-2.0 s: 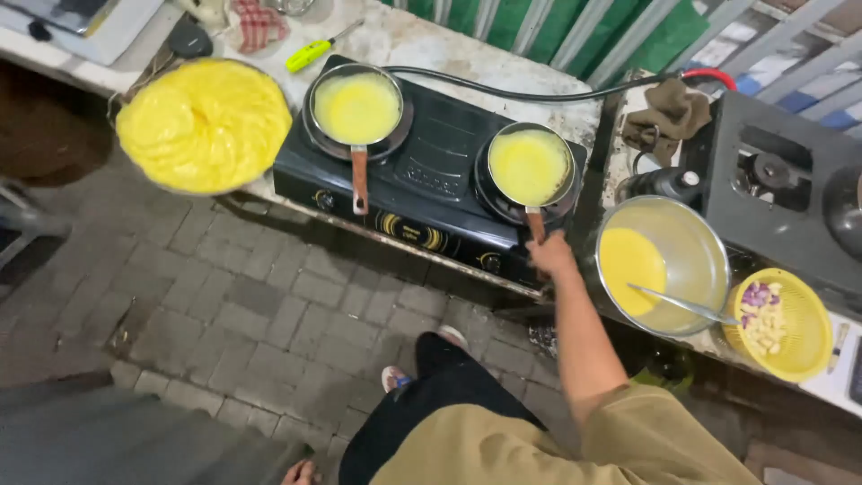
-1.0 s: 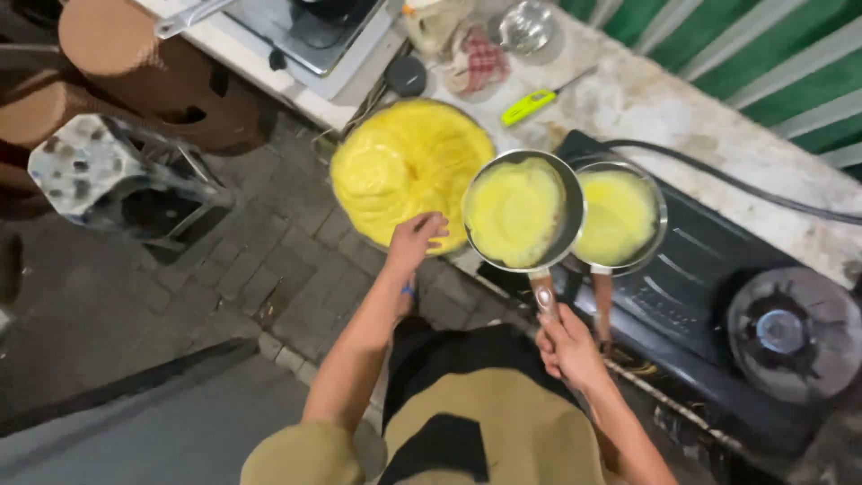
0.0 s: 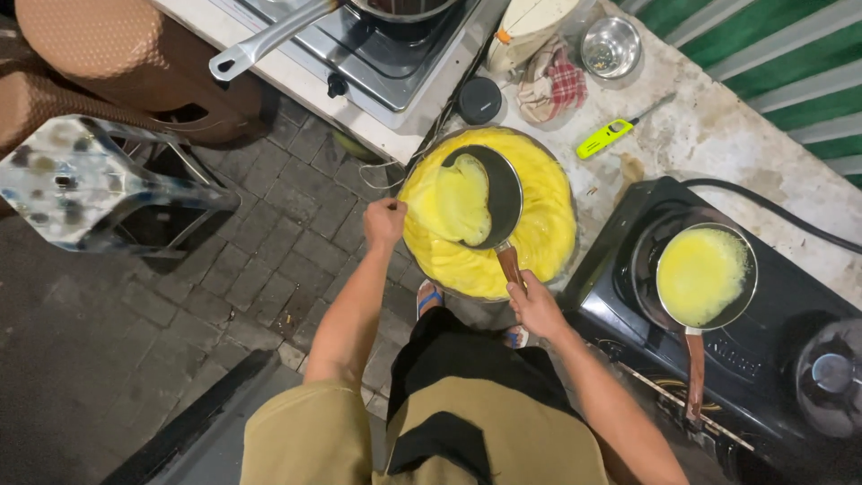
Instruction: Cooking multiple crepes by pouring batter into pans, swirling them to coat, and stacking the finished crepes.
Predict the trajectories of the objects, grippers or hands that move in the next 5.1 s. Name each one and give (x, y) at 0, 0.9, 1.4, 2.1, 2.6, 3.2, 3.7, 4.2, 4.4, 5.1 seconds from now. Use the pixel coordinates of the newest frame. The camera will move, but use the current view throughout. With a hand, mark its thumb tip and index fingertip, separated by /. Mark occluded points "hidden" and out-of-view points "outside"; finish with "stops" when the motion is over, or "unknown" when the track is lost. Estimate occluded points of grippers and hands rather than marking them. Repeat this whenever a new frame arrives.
small frying pan with wooden handle: (480, 198) (527, 176) (705, 251) (794, 414) outside outside outside outside outside outside
left hand: (401, 206)/(403, 209) (415, 203)/(406, 193) (629, 397)/(618, 383) outside outside outside outside outside outside outside
right hand: (513, 285)/(510, 287) (534, 282)/(543, 279) (681, 447)/(665, 399) outside outside outside outside outside outside outside

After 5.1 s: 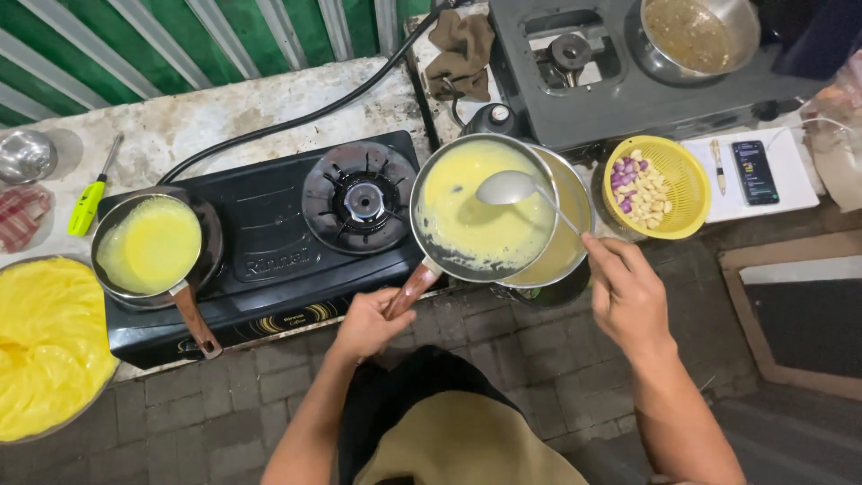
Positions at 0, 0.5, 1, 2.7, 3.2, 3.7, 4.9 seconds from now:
small frying pan with wooden handle: (483, 209) (454, 188) (388, 203) (377, 201) stops
metal ladle: (529, 190) (498, 196) (526, 190) (545, 263) stops
smartphone: (754, 172) (754, 172) (754, 172) (754, 172) (754, 172) (754, 172) (800, 166)
left hand: (411, 320)/(409, 301) (363, 250)/(344, 245) (351, 309)/(349, 302) unknown
right hand: (597, 257)/(582, 241) (555, 254)/(542, 238) (566, 253)/(561, 235) (667, 366)/(665, 364) (672, 367)/(649, 364) (740, 218)/(771, 204) (810, 215)/(758, 168)

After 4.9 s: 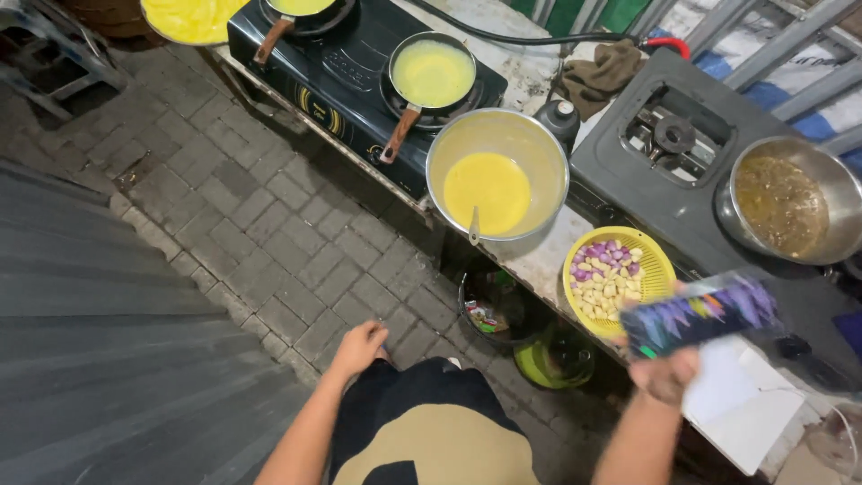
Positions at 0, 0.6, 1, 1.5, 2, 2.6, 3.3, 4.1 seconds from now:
smartphone: (700, 315) (437, 295) (441, 306) (457, 337) (467, 367) (467, 375) (469, 386) (468, 389)
left hand: (385, 332)/(381, 334) (398, 305)/(402, 281) (412, 314)/(409, 291) (432, 370)/(423, 328) (438, 397)/(436, 351) (438, 404)/(435, 364) (441, 415)/(437, 374) (439, 416)/(437, 376)
right hand: (669, 363)/(674, 293) (461, 358)/(444, 269) (462, 356)/(449, 282) (480, 388)/(461, 322) (480, 411)/(466, 347) (478, 416)/(470, 352) (476, 419)/(467, 363) (476, 427)/(466, 371)

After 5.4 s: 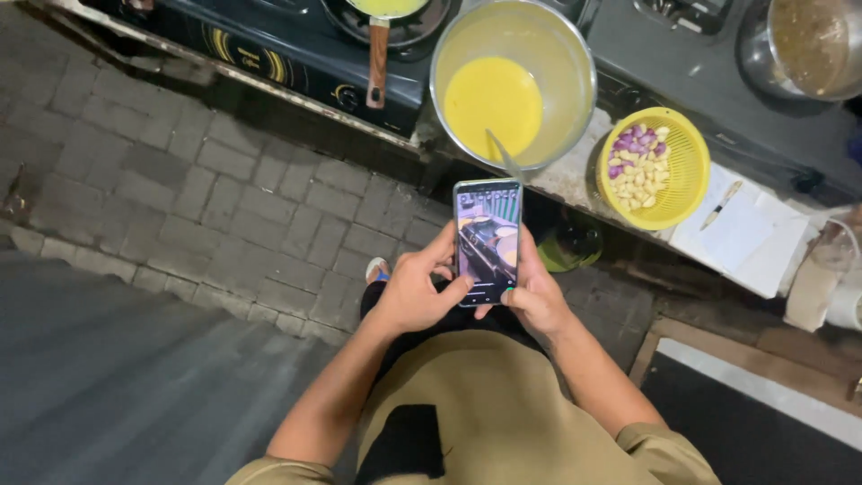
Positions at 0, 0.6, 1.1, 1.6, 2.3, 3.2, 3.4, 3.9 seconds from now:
smartphone: (488, 242) (446, 223) (437, 220) (433, 226) stops
left hand: (473, 280)/(458, 214) (406, 258)/(397, 192) (393, 249)/(389, 187) (388, 245)/(386, 192) (388, 261)/(383, 198) stops
right hand: (499, 298)/(507, 212) (437, 263)/(458, 189) (422, 268)/(445, 182) (418, 277)/(438, 188) (423, 266)/(437, 191) (429, 261)/(441, 194) (425, 269)/(439, 195) (419, 277)/(442, 194)

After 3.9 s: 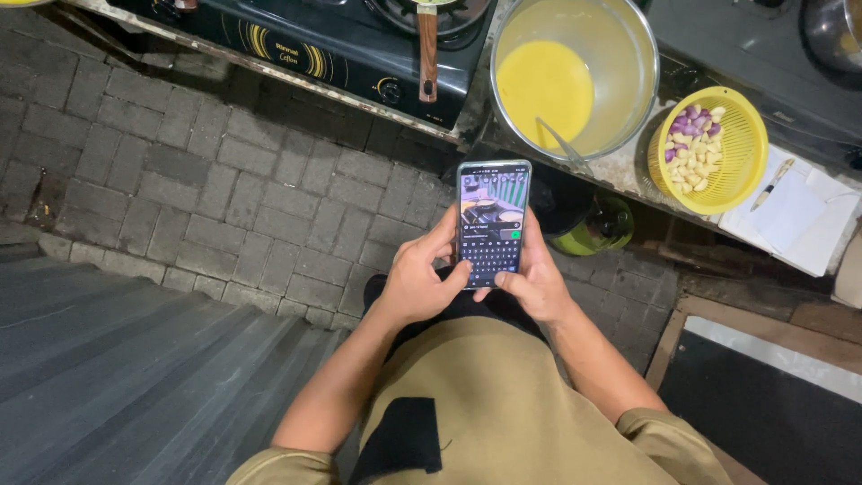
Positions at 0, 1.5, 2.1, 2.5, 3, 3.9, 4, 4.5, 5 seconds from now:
smartphone: (493, 225) (492, 226) (514, 230) (669, 217) (812, 235) (821, 213) stops
left hand: (471, 267)/(458, 201) (471, 270)/(457, 204) (465, 255)/(460, 208) (471, 303)/(474, 308) (480, 319)/(490, 311) (475, 309)/(469, 310) (473, 310)/(462, 307) (363, 311)/(383, 319) (390, 318)/(385, 329)
right hand: (497, 279)/(516, 193) (509, 263)/(504, 202) (523, 302)/(521, 221) (664, 280)/(675, 212) (807, 254)/(814, 232) (536, 331)/(527, 333) (522, 329)/(515, 331) (475, 254)/(469, 246) (485, 287)/(481, 283)

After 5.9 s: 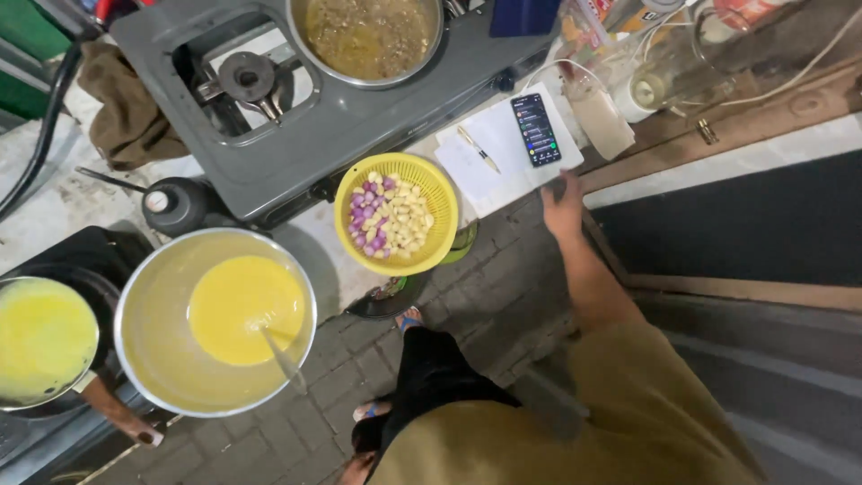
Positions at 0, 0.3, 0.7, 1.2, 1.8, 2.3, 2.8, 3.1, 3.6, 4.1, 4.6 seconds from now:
left hand: (386, 447)/(390, 439) (386, 433)/(392, 425) (383, 430)/(387, 422) (343, 450)/(344, 468) outside outside outside outside outside outside outside
right hand: (545, 188)/(561, 172) (524, 153)/(555, 120) (527, 146)/(553, 109) (438, 244)/(429, 238) outside outside outside outside outside outside outside

